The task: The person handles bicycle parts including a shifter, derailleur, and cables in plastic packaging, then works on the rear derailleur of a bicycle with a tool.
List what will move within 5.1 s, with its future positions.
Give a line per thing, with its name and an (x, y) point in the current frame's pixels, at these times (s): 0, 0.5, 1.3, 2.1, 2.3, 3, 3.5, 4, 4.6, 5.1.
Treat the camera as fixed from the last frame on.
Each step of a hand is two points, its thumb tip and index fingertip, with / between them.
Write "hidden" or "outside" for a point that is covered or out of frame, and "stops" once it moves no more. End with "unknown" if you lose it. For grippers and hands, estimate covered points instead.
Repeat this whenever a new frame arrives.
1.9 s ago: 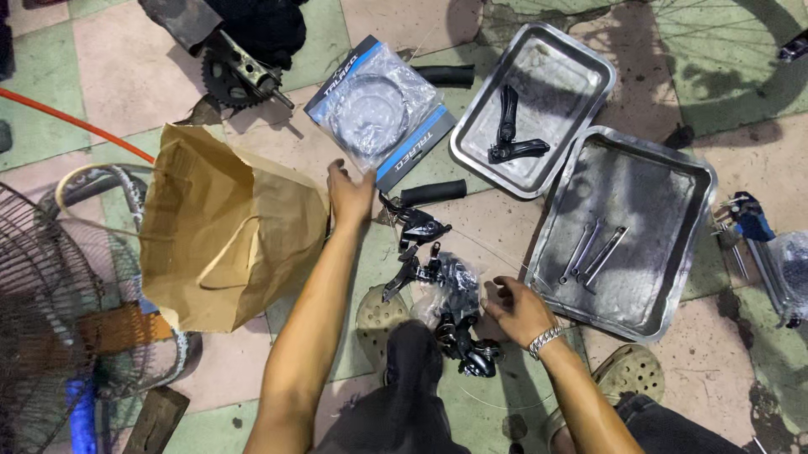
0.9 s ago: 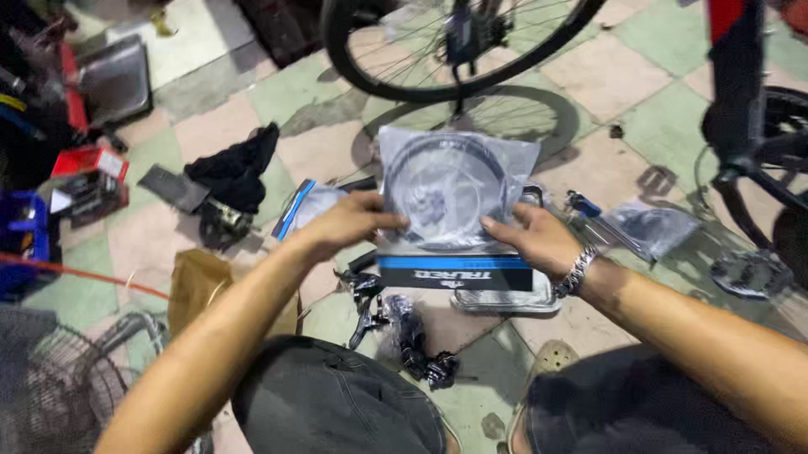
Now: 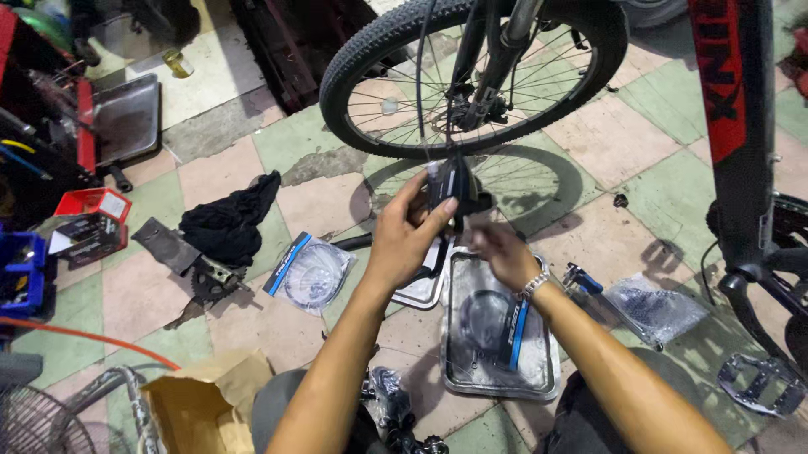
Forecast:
black Shimano shifter and brake lever: (451, 189) (472, 207) (479, 231) (481, 216) (481, 216) (471, 217) (457, 218) (460, 218) (503, 216) (504, 218)
black brake cable: (420, 95) (420, 95) (420, 95) (420, 95) (420, 95) (420, 95) (420, 95) (420, 95) (461, 126) (457, 106)
left hand: (455, 207)/(438, 174) (457, 223)/(446, 191) (458, 219)/(458, 201) (452, 215)/(460, 189) (448, 213)/(460, 188) (459, 222)/(455, 180) (438, 207)/(458, 191) (441, 204)/(452, 176) (483, 175)/(482, 173) (474, 157)/(481, 166)
right hand: (483, 240)/(485, 225) (452, 256)/(486, 186) (473, 267)/(467, 217) (453, 264)/(500, 193) (453, 261)/(510, 191) (446, 296)/(476, 202) (455, 296)/(472, 217) (462, 281)/(470, 212) (476, 246)/(506, 186) (484, 254)/(511, 195)

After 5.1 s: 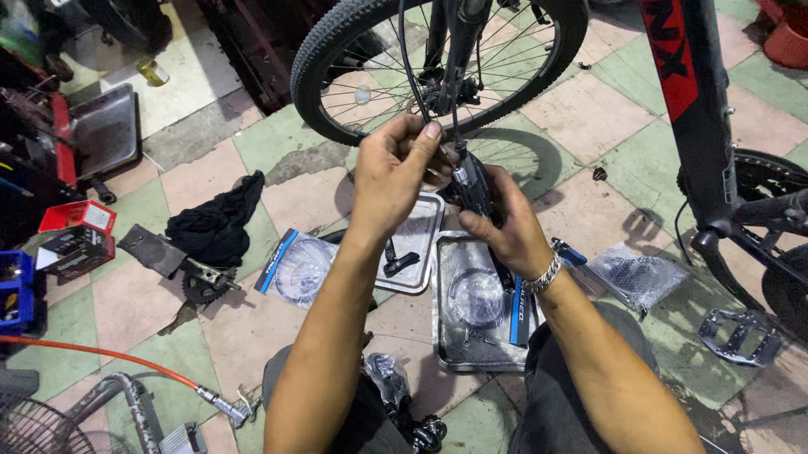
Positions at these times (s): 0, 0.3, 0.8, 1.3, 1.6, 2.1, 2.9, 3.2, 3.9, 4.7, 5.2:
black Shimano shifter and brake lever: (471, 185) (470, 181) (456, 188) (443, 190) (445, 188) (455, 180) (447, 175) (448, 177) (454, 195) (472, 180) (465, 194)
black brake cable: (412, 76) (414, 57) (394, 28) (388, 74) (390, 95) (382, 92) (382, 92) (382, 92) (382, 92) (382, 92) (395, 98)
left hand: (435, 126)/(443, 136) (418, 83)/(437, 103) (396, 61)/(415, 84) (398, 107)/(413, 116) (422, 175)/(423, 168) (440, 164)/(424, 152) (426, 150)/(433, 143) (429, 151)/(425, 150) (439, 169)/(451, 161) (453, 174)/(446, 167) (464, 185)/(460, 170)
right hand: (456, 224)/(479, 166) (452, 208)/(468, 172) (442, 206)/(453, 186) (460, 279)/(470, 182) (457, 269)/(461, 174) (437, 218)/(464, 163) (423, 208)/(464, 155) (427, 211)/(462, 155) (468, 202)/(438, 171) (458, 189)/(471, 165) (469, 197)/(445, 171)

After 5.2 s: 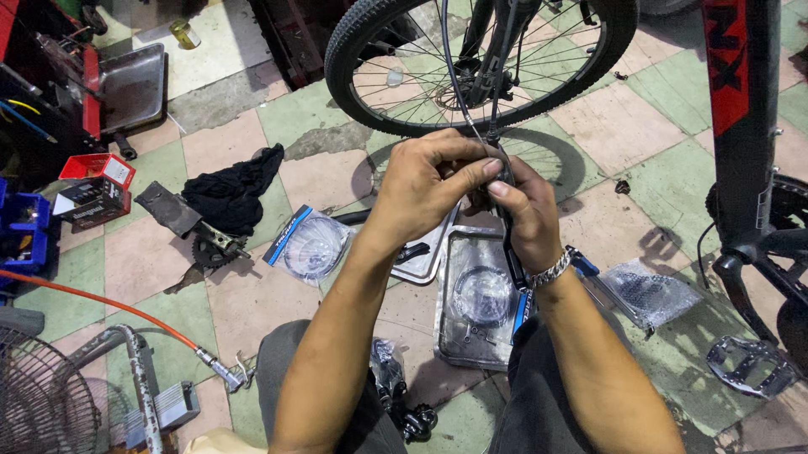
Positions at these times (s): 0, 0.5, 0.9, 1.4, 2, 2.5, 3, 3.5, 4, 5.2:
black Shimano shifter and brake lever: (495, 180) (493, 169) (497, 167) (479, 173) (466, 164) (458, 166) (459, 162) (461, 158) (458, 160) (475, 121)
black brake cable: (449, 63) (445, 73) (441, 85) (424, 86) (393, 88) (398, 88) (391, 102) (384, 108) (373, 106) hidden
left hand: (496, 170)/(494, 155) (474, 141)/(475, 135) (464, 152)/(464, 164) (443, 156)/(450, 163) (411, 157)/(417, 158) (409, 154)/(417, 158) (425, 208)/(412, 181) (418, 202)/(402, 187) (410, 192)/(396, 170) (422, 168)/(432, 149)
right hand: (498, 184)/(475, 156) (505, 169)/(483, 159) (503, 165)/(496, 157) (465, 245)/(485, 151) (456, 240)/(496, 132) (464, 232)/(490, 139) (456, 229)/(486, 136) (455, 233)/(488, 139) (456, 231)/(491, 139) (499, 239)/(505, 116)

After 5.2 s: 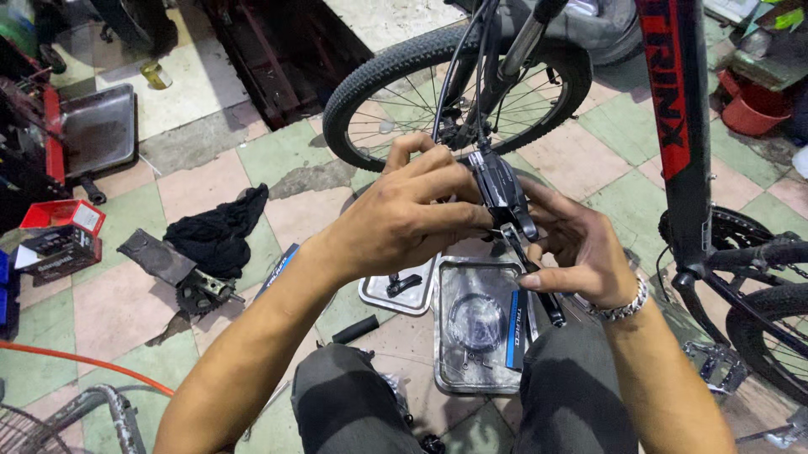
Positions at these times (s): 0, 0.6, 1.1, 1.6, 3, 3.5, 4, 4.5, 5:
black Shimano shifter and brake lever: (496, 185) (543, 135) (505, 219) (522, 231) hidden hidden hidden hidden hidden
black brake cable: (447, 86) (427, 102) (465, 72) (465, 72) hidden hidden hidden hidden hidden
left hand: (473, 234)/(486, 221) (439, 213)/(440, 203) (479, 172)/(483, 157) (531, 146)/(547, 157) (630, 306)/(612, 304) (483, 435)/(488, 414) (507, 424)/(499, 410) (474, 393)/(467, 385) (498, 394)/(485, 388)
right hand: (525, 282)/(519, 180) (518, 214)/(577, 122) (498, 282)/(535, 199) (519, 219)/(520, 204) outside (504, 431)/(513, 408) (476, 436)/(480, 427) (449, 412)/(453, 405) (488, 394)/(486, 390)

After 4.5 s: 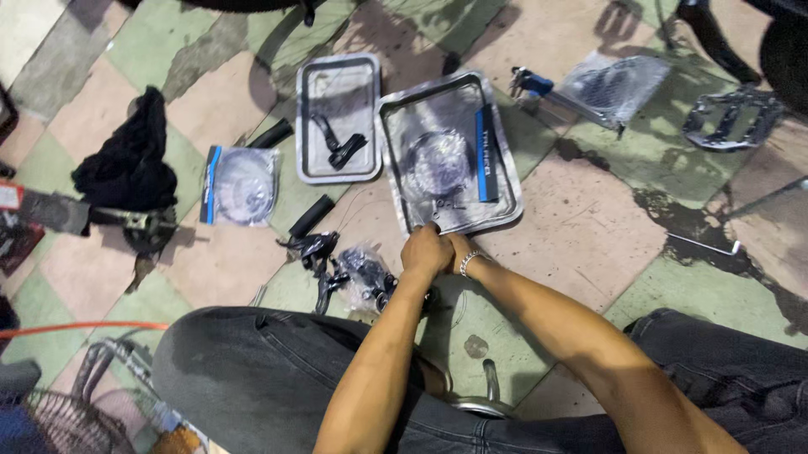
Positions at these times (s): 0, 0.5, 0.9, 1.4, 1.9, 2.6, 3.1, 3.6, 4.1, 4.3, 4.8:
left hand: (443, 238)/(437, 232) (471, 231)/(458, 230) (436, 212)/(431, 205) (443, 225)/(434, 224) (575, 305)/(553, 299) unknown
right hand: (435, 261)/(439, 253) (467, 233)/(466, 229) (463, 244)/(465, 240) (450, 239)/(457, 235) (568, 307)/(566, 300) unknown

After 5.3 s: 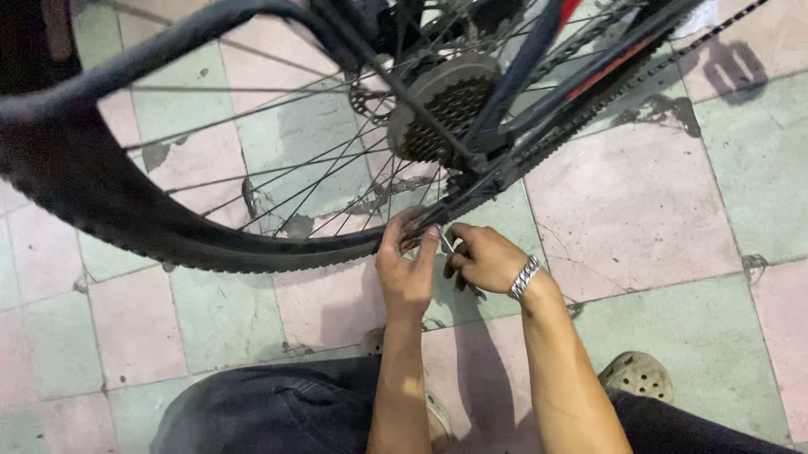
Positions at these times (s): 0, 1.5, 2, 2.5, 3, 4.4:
small silver wrench: (446, 243) (486, 244) (505, 213) (515, 217) (492, 233) hidden
left hand: (434, 227)/(419, 206) (451, 222)/(438, 203) (476, 227)/(468, 213) (485, 217)/(481, 200) (481, 215)/(494, 201) (453, 227)/(449, 202)
right hand: (457, 258)/(452, 245) (479, 246)/(482, 252) (512, 210)/(497, 225) (518, 221)/(521, 202) (490, 251)/(501, 229) (457, 210)/(464, 198)

